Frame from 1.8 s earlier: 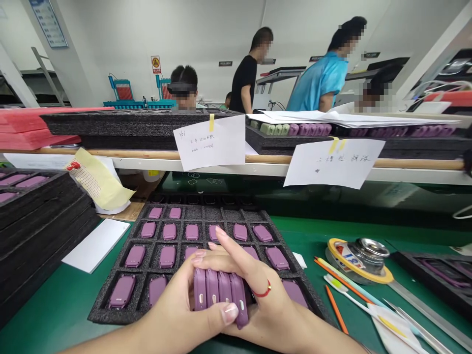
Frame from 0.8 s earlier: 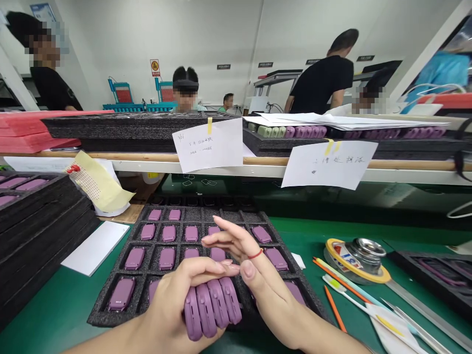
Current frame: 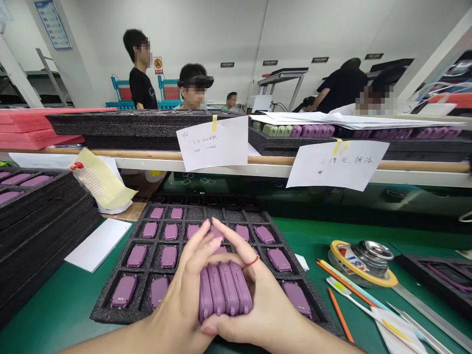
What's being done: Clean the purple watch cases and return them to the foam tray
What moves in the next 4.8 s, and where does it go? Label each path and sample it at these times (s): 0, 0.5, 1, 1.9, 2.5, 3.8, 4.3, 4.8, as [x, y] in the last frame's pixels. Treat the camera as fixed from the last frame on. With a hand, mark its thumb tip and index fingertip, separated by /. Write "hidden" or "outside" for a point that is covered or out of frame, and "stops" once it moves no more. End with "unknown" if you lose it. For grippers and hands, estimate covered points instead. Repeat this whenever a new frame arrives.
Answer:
stack of purple watch cases: [224, 290] [208, 276] [206, 280] [204, 286] [202, 285] [188, 252] [199, 274] [201, 284]
left hand: [233, 314]/[213, 238] [217, 263]/[228, 262] [205, 265]/[226, 261] [196, 260]/[221, 263] [199, 263]/[218, 259] [191, 234]/[198, 234] [202, 243]/[207, 269] [202, 246]/[222, 266]
right hand: [202, 333]/[214, 220] [213, 300]/[207, 243] [250, 248]/[254, 257] [255, 272]/[253, 272] unknown

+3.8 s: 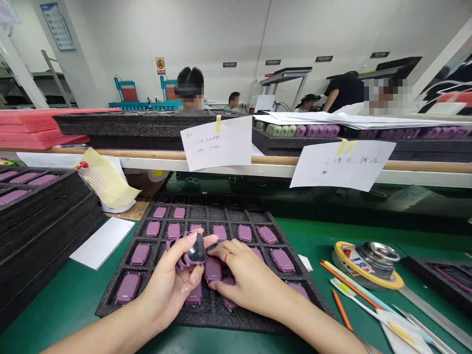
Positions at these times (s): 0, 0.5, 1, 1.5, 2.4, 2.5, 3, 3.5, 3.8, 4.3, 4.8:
stack of purple watch cases: [192, 251] [203, 273] [205, 283] [206, 287] [196, 281] [197, 281] [186, 252] [206, 276] [209, 280] stops
purple watch case: hidden hidden hidden hidden [220, 283] [221, 285] [212, 267] hidden hidden hidden hidden
clear screen film: hidden hidden [235, 233] [221, 287] hidden hidden hidden hidden hidden hidden hidden
clear screen film: hidden hidden hidden hidden hidden hidden hidden hidden [215, 264] [242, 229] [219, 239]
left hand: [195, 233]/[201, 233] [206, 241]/[211, 268] [206, 245]/[226, 264] [205, 249]/[222, 265] [206, 253]/[218, 268] [209, 255]/[221, 266] [187, 227]/[199, 238] [205, 240]/[217, 267] [208, 242]/[223, 266] [208, 242]/[231, 266] [201, 241]/[228, 269]
right hand: [214, 277]/[208, 257] [215, 283]/[219, 282] [259, 239]/[257, 239] [242, 300]/[231, 304] [216, 306]/[212, 258] [217, 300]/[212, 256] [211, 278]/[209, 256] [210, 295]/[222, 287] [228, 265]/[230, 274] [257, 245]/[254, 241] [226, 275]/[222, 253]

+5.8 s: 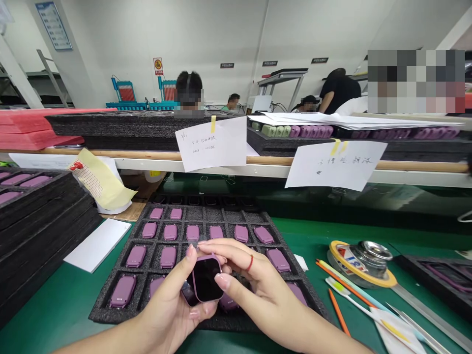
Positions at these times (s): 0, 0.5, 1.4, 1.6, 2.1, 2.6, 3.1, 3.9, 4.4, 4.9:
stack of purple watch cases: [204, 280] [205, 280] [213, 279] [218, 287] [222, 295] [219, 300] [221, 300] [219, 310] [219, 310] [209, 304]
clear screen film: [194, 245] [217, 230] hidden hidden hidden hidden hidden [235, 296] [229, 309] [223, 308]
white and yellow toothbrush: [368, 311] [368, 311] [368, 307] [365, 303] [281, 293] [307, 239] [317, 256] [340, 294] stops
left hand: [200, 247]/[215, 271] [199, 244]/[221, 263] [223, 257]/[229, 264] [230, 264]/[236, 273] [232, 274]/[237, 285] [231, 275]/[237, 284] [224, 272]/[239, 283] [223, 266]/[240, 294] [219, 265]/[241, 288] [220, 266]/[225, 289]
right hand: [219, 268]/[199, 248] [238, 263]/[222, 241] [379, 307]/[367, 309] [394, 312]/[376, 314] [262, 278]/[275, 298] [275, 232]/[289, 258] unknown

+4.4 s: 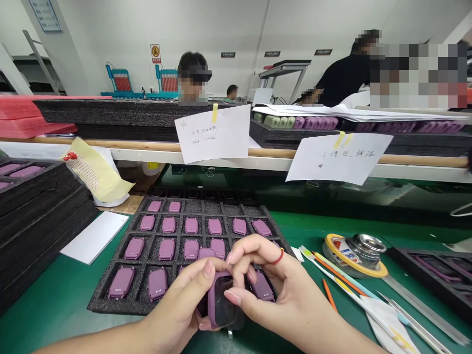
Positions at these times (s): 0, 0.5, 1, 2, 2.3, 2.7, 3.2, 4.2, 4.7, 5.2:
stack of purple watch cases: [219, 301] [209, 295] [206, 295] [194, 291] [180, 242] [194, 254] [213, 278] [212, 286] [221, 297] [217, 292]
purple watch case: hidden hidden hidden [219, 275] [226, 240] hidden hidden hidden hidden hidden
clear screen film: hidden hidden hidden hidden hidden hidden [214, 279] [215, 292] hidden hidden
left hand: [220, 257]/[240, 279] [220, 258]/[224, 281] [222, 263]/[221, 283] [213, 244]/[219, 262] [201, 232]/[194, 231] [195, 222]/[208, 248] [213, 242]/[229, 278] [206, 245]/[235, 270] [213, 255]/[223, 273] [209, 248]/[214, 266]
right hand: [227, 286]/[230, 266] [208, 332]/[203, 267] [209, 325]/[205, 270] [227, 282]/[213, 251] [228, 253]/[221, 228] [216, 262]/[209, 235] [220, 280]/[222, 287] [250, 318]/[219, 312] [211, 314]/[210, 266] [219, 303]/[208, 258]

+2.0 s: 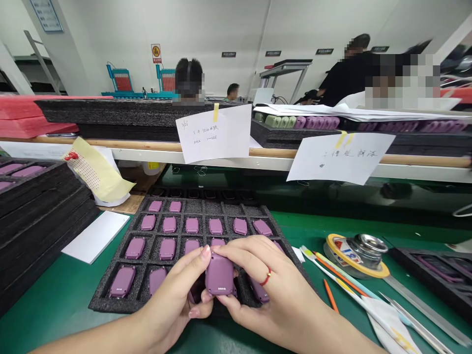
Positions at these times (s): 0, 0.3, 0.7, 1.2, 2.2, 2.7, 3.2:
stack of purple watch cases: [195, 290] [181, 242] [195, 253] [214, 277] [214, 286] [222, 296] [218, 292]
purple watch case: [220, 274] [227, 240] hidden hidden hidden hidden hidden
clear screen film: hidden hidden hidden [215, 278] [216, 292] hidden hidden
left hand: [214, 243]/[220, 262] [201, 231]/[195, 231] [196, 221]/[209, 248] [214, 242]/[230, 277] [207, 244]/[236, 269] [214, 255]/[224, 272] [210, 248]/[215, 266]
right hand: [228, 282]/[214, 251] [229, 252]/[222, 228] [217, 261]/[210, 235] [221, 279]/[223, 286] [252, 318]/[221, 312] [212, 314]/[211, 266] [220, 303]/[209, 258]

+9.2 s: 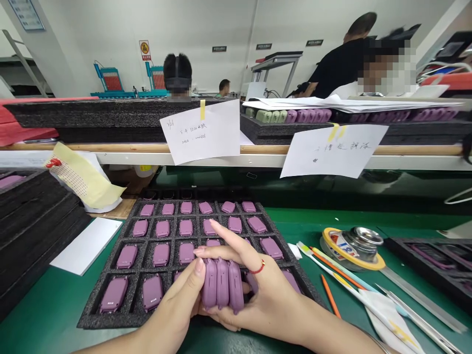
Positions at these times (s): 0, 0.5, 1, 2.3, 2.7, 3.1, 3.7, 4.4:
orange pry stick: [330, 297] [330, 297] [330, 297] [452, 242] [420, 234] [287, 283] [227, 274] [234, 279]
stack of purple watch cases: [222, 284] [217, 289] [218, 300] [210, 296] [211, 300] [215, 304] [216, 305] [213, 307]
left hand: [204, 257]/[226, 254] [234, 293]/[231, 283] [237, 319]/[238, 275] [225, 310]/[222, 277] [223, 312]/[226, 283] [230, 326]/[232, 296] [230, 328]/[227, 309] [229, 330]/[228, 315]
right hand: [212, 309]/[213, 219] [211, 305]/[209, 224] [235, 256]/[209, 224] outside/[431, 233] [383, 218]/[392, 245] [252, 284]/[253, 302] [208, 287]/[208, 301] [210, 296]/[220, 312]

